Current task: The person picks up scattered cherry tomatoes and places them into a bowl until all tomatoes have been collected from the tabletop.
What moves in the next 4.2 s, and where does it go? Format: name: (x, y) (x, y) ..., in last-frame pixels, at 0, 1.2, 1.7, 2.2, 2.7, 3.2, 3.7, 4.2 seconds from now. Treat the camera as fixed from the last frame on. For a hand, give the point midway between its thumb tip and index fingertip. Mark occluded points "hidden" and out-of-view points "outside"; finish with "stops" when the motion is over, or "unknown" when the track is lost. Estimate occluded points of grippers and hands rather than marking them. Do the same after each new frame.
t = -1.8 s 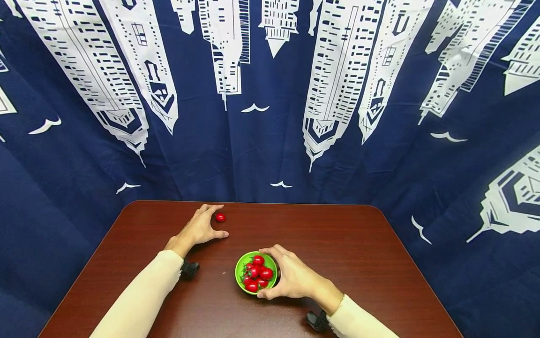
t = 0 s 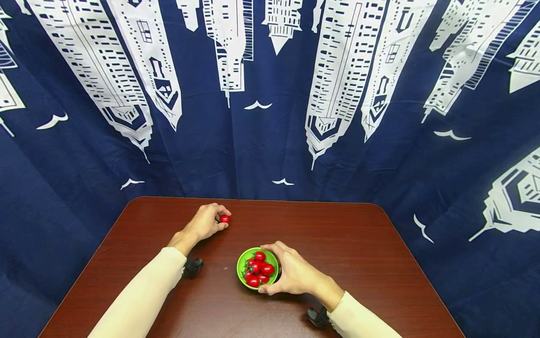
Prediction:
red cherry tomato: (225, 220) (238, 232) (244, 242) (248, 245) (250, 250) (250, 252) (250, 255) (249, 257)
left hand: (235, 221) (248, 234) (254, 244) (258, 248) (261, 248) (263, 245) (260, 245) (256, 247)

